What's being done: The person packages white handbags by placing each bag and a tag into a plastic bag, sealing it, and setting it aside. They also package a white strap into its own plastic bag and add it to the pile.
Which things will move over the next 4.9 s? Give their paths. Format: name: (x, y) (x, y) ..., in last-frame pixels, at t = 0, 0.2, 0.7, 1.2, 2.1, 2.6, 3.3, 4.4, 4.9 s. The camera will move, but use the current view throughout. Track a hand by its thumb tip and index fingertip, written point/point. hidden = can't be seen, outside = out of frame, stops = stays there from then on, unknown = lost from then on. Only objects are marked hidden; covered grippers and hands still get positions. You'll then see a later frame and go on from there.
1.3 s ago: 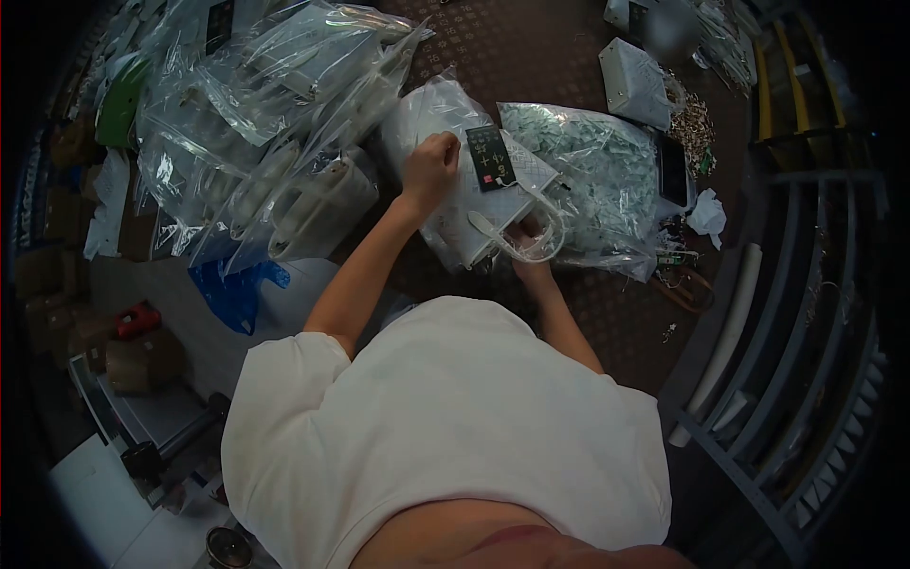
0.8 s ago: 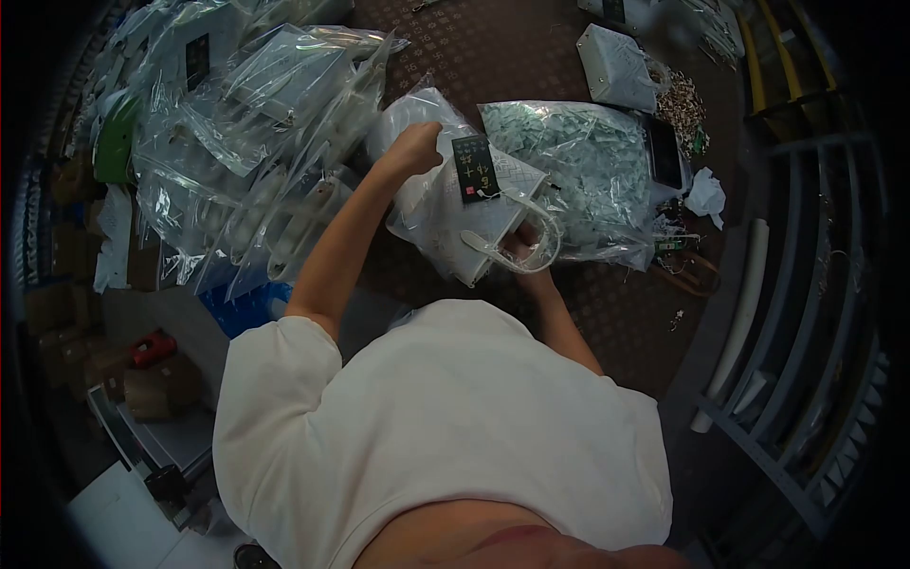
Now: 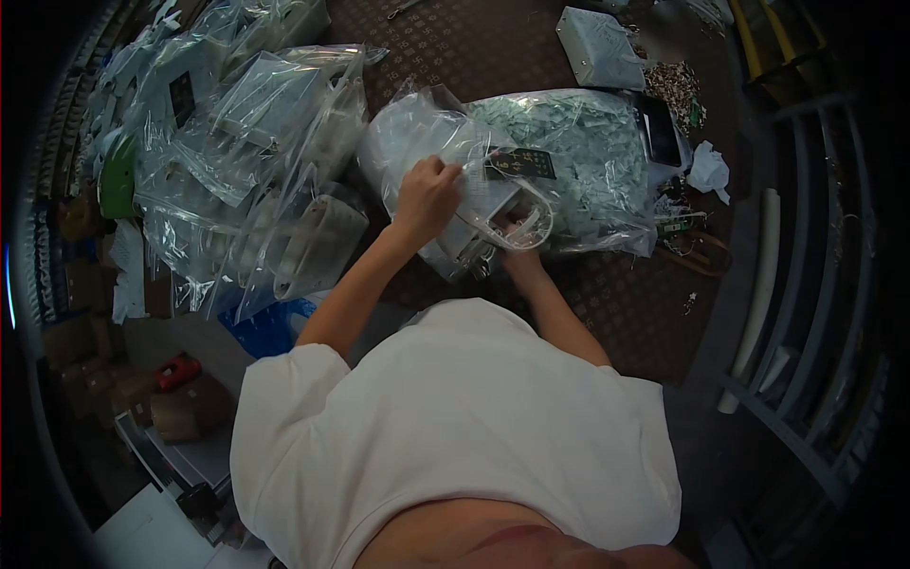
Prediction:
white handbag with black tag: (473, 211) (461, 213) (436, 207) (435, 206) (435, 198) (442, 231) (431, 234) (466, 232) (474, 234)
clear plastic bag: (438, 171) (431, 174) (430, 186) (425, 185) (426, 176) (436, 225) (429, 245) (470, 238) (481, 235)
left hand: (454, 181)/(457, 169) (413, 218)/(413, 212) (401, 265)/(396, 261) (400, 237)/(395, 237) (383, 243)/(379, 243) (384, 296)/(384, 292) (327, 228)/(325, 216) (543, 201)/(544, 186) (517, 186)/(519, 178)
right hand: (487, 232)/(490, 211) (481, 236)/(479, 215) (489, 307)/(487, 302) (498, 198)/(501, 201) (505, 184)/(506, 180) (533, 269)/(527, 262) (539, 184)/(549, 176) (566, 193)/(569, 191) (573, 182)/(577, 181)

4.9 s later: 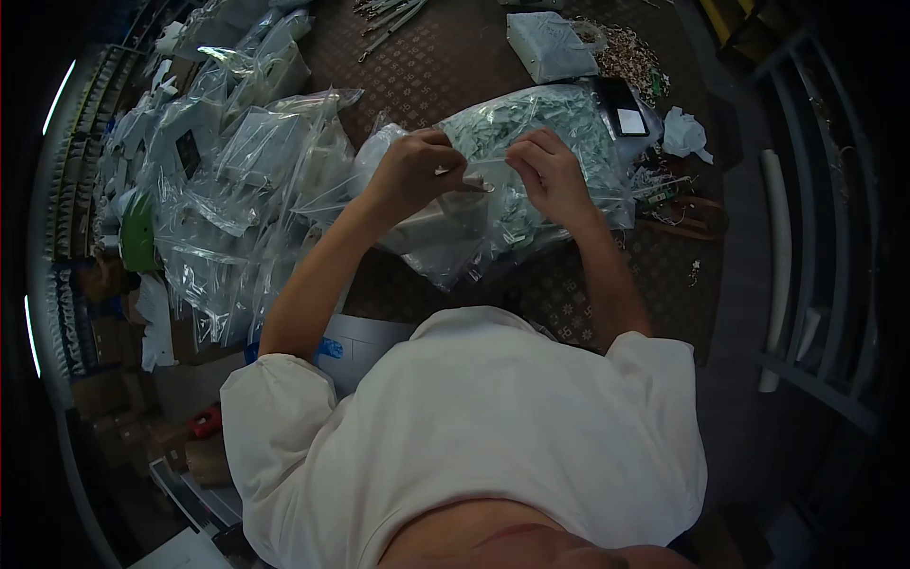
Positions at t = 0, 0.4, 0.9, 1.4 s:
white handbag with black tag: (438, 228) (413, 226) (404, 234) (412, 236)
clear plastic bag: (438, 223) (422, 224) (409, 233) (414, 236)
left hand: (461, 173)/(461, 166) (350, 198)/(350, 191) (361, 190)/(363, 164) (404, 176)/(405, 170)
right hand: (513, 159)/(515, 156) (522, 152)/(522, 150) (501, 158)/(501, 146) (464, 165)/(470, 162)

